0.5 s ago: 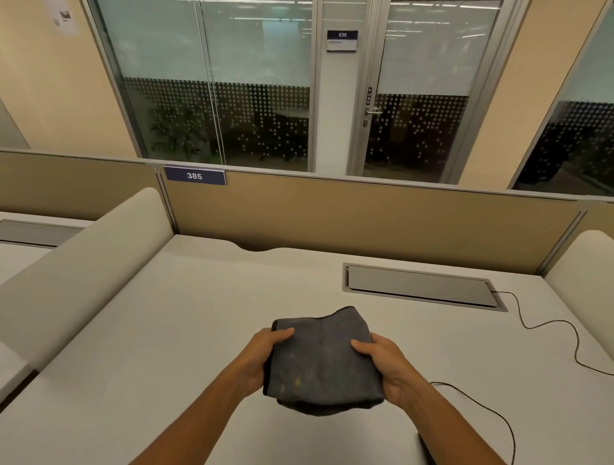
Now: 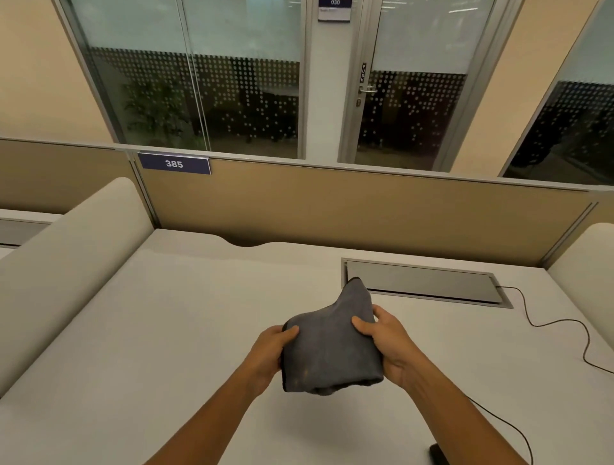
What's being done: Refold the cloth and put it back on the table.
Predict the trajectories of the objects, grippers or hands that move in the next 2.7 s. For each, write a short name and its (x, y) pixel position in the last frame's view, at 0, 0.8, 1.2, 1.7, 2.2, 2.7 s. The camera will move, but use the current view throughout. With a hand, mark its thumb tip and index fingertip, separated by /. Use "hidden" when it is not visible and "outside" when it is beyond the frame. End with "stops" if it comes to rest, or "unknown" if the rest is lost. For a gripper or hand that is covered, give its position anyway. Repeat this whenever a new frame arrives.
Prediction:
dark gray cloth: (332, 345) (296, 272) (293, 268) (278, 277) stops
left hand: (299, 327)/(299, 330) (293, 274)/(285, 268) (267, 245)/(270, 250) (253, 257)/(253, 254) (260, 277)/(255, 263) (270, 304)/(272, 279)
right hand: (349, 317)/(355, 308) (325, 260)/(318, 254) (315, 264)/(318, 270) (304, 266)/(307, 273) (296, 287)/(307, 278) (275, 311)/(279, 288)

